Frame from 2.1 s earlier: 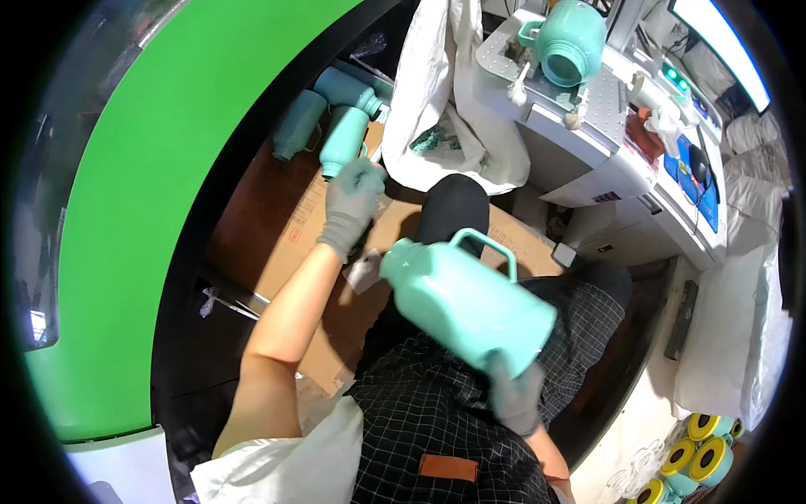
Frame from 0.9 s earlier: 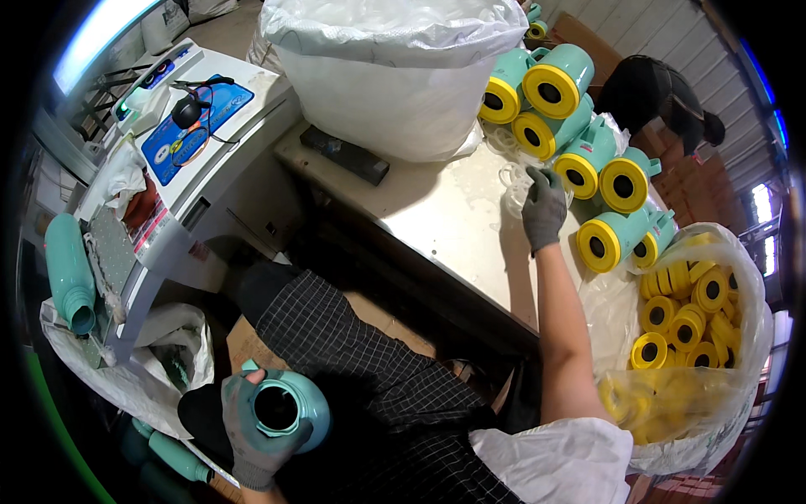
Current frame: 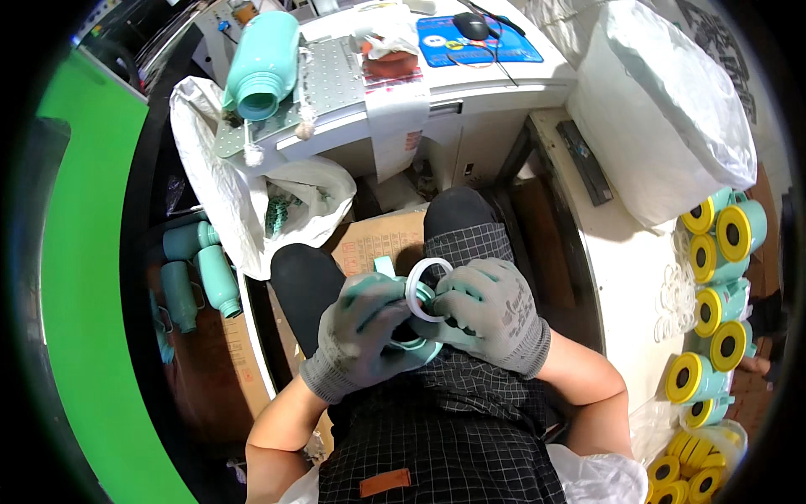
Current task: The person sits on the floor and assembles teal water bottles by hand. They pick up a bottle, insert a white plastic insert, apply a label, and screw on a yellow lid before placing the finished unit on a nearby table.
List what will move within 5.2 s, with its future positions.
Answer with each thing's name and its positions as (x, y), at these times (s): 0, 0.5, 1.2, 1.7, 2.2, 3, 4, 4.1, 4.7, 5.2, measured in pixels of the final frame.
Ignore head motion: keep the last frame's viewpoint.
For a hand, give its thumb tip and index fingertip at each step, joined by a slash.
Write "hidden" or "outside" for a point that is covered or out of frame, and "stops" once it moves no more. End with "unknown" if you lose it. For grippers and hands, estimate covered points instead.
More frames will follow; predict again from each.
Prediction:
teal bottle with handle: (413, 321) (407, 323) (414, 344) (408, 339) (417, 312) (417, 312) (427, 306) (447, 321) (396, 306) (384, 312)
white plastic ring: (429, 289) (405, 329) hidden hidden hidden hidden hidden hidden hidden hidden
red and white barcode label: hidden hidden hidden hidden hidden hidden hidden (439, 297) (331, 304) (340, 309)
white label backing strip: (397, 126) (397, 126) (397, 126) (397, 126) (389, 125) (403, 119) (401, 151) stops
left hand: (425, 346)/(421, 289) (411, 354)/(398, 325) (430, 288)/(427, 282) (424, 291)/(423, 284) (402, 154)/(374, 150) (424, 153)/(415, 144) (399, 261)/(391, 261) (436, 307)/(432, 296) (317, 313)/(318, 309) (326, 324)/(310, 335)
right hand: (436, 325)/(443, 304) (415, 370)/(414, 324) (437, 350)/(437, 324) (439, 344)/(445, 325) (513, 217)/(504, 202) (435, 163)/(426, 151) (516, 210)/(491, 224) (515, 286)/(492, 297) (447, 374)/(465, 309) (440, 380)/(442, 321)

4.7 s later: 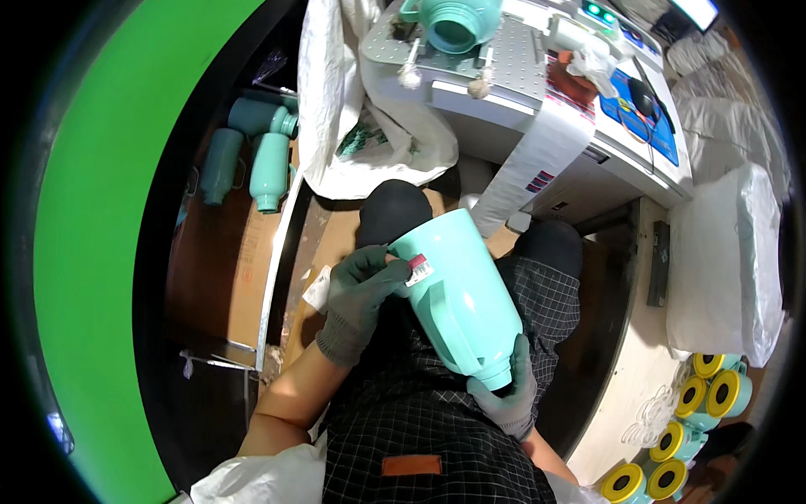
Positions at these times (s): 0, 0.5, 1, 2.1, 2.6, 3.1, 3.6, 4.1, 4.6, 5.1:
teal bottle with handle: (458, 297) (453, 299) (634, 211) outside (487, 5) stops
teal bottle with handle: (456, 21) (456, 21) outside (421, 321) (423, 289) (442, 292) (473, 274) (472, 296) (478, 302) (486, 313)
yellow lid with black center: hidden hidden hidden hidden hidden outside (621, 382) (587, 342) (599, 346) (560, 379)
red and white barcode label: (418, 268) (411, 274) (650, 147) hidden hidden hidden hidden hidden hidden hidden
left hand: (400, 269)/(401, 266) (389, 281)/(362, 282) (445, 47)/(480, 25) (408, 313)/(421, 242) (430, 247)/(442, 200) (474, 256)/(489, 214) (407, 202)/(428, 203) (402, 247)/(420, 255) (384, 237)/(404, 248) (415, 236)/(432, 224)
right hand: (470, 382)/(522, 333) (466, 386)/(511, 337) (646, 320)/(671, 274) (421, 69)/(437, 30) (601, 500)/outside outside (620, 399)/(636, 388) (565, 381)/(597, 338) (593, 382)/(603, 337) (686, 451)/(701, 360)

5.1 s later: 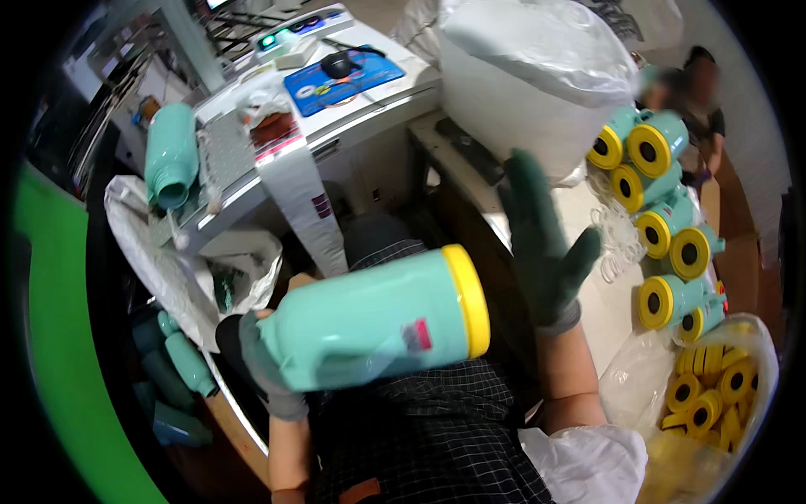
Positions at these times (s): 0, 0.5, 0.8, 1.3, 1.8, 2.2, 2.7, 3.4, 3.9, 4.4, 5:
teal bottle with handle: (363, 323) (610, 278) (732, 267) hidden hidden hidden hidden hidden hidden hidden hidden
teal bottle with handle: (189, 362) (189, 362) (189, 362) (189, 362) (200, 349) (211, 350) (320, 367) (309, 376) (348, 350) (359, 351) (356, 353)
yellow lid with black center: (467, 301) (608, 267) (711, 300) hidden hidden hidden hidden hidden hidden hidden hidden
small teal plastic scrap: hidden hidden hidden hidden hidden (233, 352) (224, 312) (215, 255) hidden hidden hidden
left hand: (256, 332)/(262, 314) (457, 344)/(434, 261) (414, 326)/(403, 280) (209, 374)/(214, 375) (217, 371)/(214, 372) (250, 379)/(237, 370) (421, 371)/(378, 303) (394, 414)/(363, 360) (349, 374)/(345, 318) (369, 367)/(361, 313) (369, 367)/(356, 314)
right hand: (605, 225)/(521, 156) (644, 300)/(643, 277) (704, 287)/(706, 279) (519, 254)/(528, 230) (368, 290)/(362, 269) (320, 339)/(299, 315) (411, 359)/(401, 348) (272, 285)/(249, 240) (571, 258)/(579, 251) (588, 243)/(613, 234) (639, 270)/(645, 260)

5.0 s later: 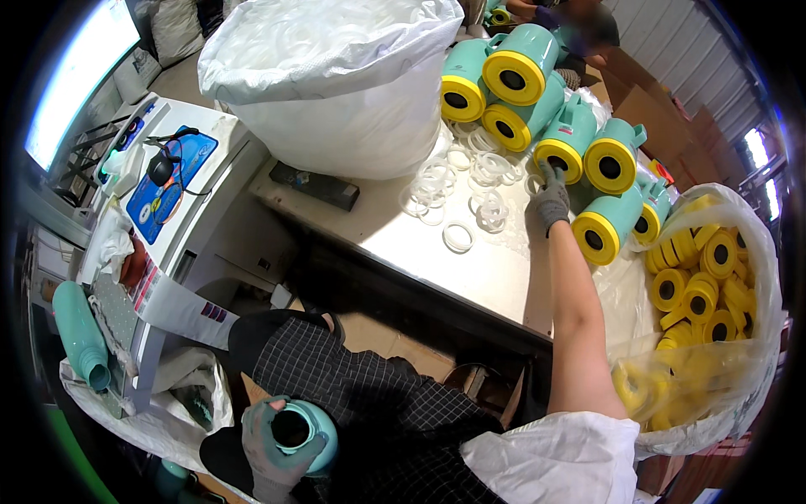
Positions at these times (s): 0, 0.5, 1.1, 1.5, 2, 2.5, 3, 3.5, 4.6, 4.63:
teal bottle with handle: (300, 436) (287, 430) (269, 444) (277, 447) (287, 452) (292, 450) (291, 452) (288, 447) (279, 436) (279, 436)
white plastic ring: (535, 185) (451, 240) (279, 439) hidden hidden hidden hidden hidden hidden hidden
white label backing strip: (186, 311) (186, 311) (186, 311) (186, 311) (186, 311) (186, 311) (186, 311) (186, 311) (168, 311) (168, 312)
left hand: (320, 439)/(278, 406) (318, 433)/(256, 385) (308, 452)/(277, 445) (273, 433)/(261, 421) (275, 415)/(270, 405) (275, 414)/(269, 407) (269, 417)/(269, 400) (273, 412)/(272, 388) (202, 340)/(189, 339) (202, 339)/(190, 338)
right hand: (537, 185)/(538, 171) (445, 240)/(444, 234) (317, 466)/(288, 440) (304, 455)/(285, 438) (309, 440)/(305, 425) (310, 445)/(303, 427) (307, 448)/(299, 429) (308, 448)/(300, 427) (220, 332)/(211, 324) (220, 333)/(211, 324)

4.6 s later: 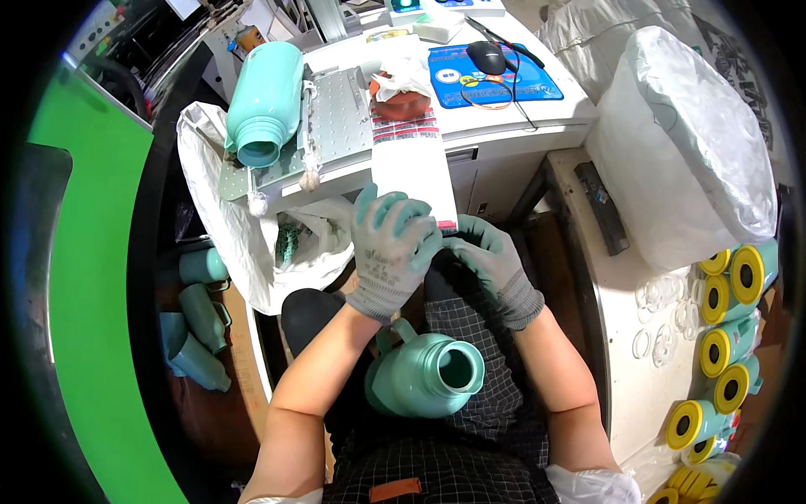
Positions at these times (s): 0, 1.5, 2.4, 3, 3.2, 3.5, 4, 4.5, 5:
teal bottle with handle: (264, 102) (264, 102) (264, 102) (252, 112) (217, 347) (335, 399) (361, 385) (384, 352) (404, 376)
teal bottle with handle: (422, 374) (413, 385) (394, 369) (490, 141) (319, 107) (233, 113) (263, 103) stops
red and white barcode label: hidden hidden (367, 349) (450, 74) hidden hidden hidden hidden hidden
white label backing strip: (412, 175) (410, 197) stops
left hand: (434, 233)/(426, 222) (495, 424)/(502, 417) (337, 370)/(324, 380) (277, 183)/(265, 141) (296, 389)/(221, 363) (362, 395)/(329, 343) (322, 383)/(315, 320) (341, 316)/(334, 274) (394, 347)/(378, 290)
right hand: (451, 243)/(443, 225) (514, 389)/(501, 368) (467, 420)/(499, 347) (554, 240)/(593, 181) (388, 181)/(415, 100) (262, 163)/(244, 117) (316, 245)/(312, 184) (680, 468)/(685, 479) (662, 475)/(671, 477)

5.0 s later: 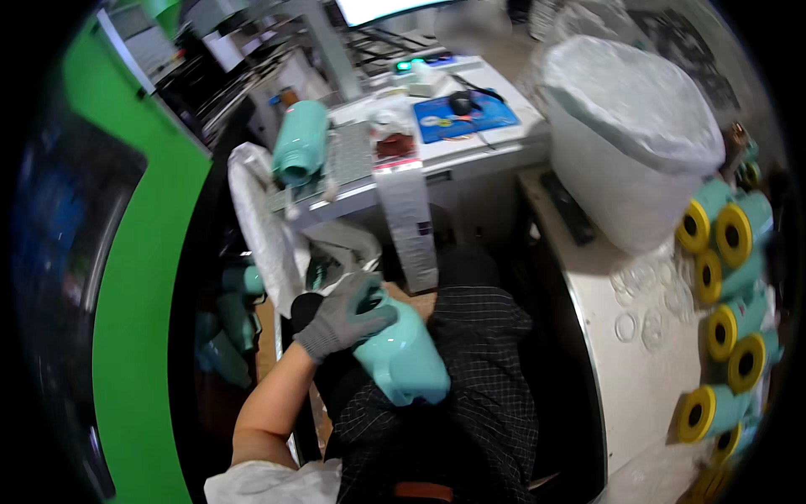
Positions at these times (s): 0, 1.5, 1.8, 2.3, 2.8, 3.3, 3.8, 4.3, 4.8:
teal bottle with handle: (398, 350) (370, 365) (346, 322) (424, 332) (428, 350) (429, 356) (415, 343) (438, 360) (699, 383)
yellow lid with black center: hidden (717, 464) (722, 440) (620, 298) (478, 307) (467, 324) (498, 323) (512, 364) (695, 378)
red and white barcode label: hidden (403, 400) (376, 342) (432, 323) (434, 324) (443, 332) (442, 326) (473, 378) hidden
left hand: (387, 321)/(377, 282) (330, 331)/(334, 309) (294, 297)/(296, 279) (344, 325)/(356, 318) (365, 341)/(388, 334) (368, 349)/(389, 338) (349, 338)/(362, 339) (354, 327)/(366, 325) (470, 372)/(484, 318)
right hand: (693, 466)/(705, 467) (702, 483)/(703, 481) (700, 469)/(705, 452) (625, 315)/(624, 297) (470, 356)/(489, 299) (461, 368)/(475, 318) (521, 303)/(507, 265) (555, 295)/(529, 234) (690, 402)/(694, 377)

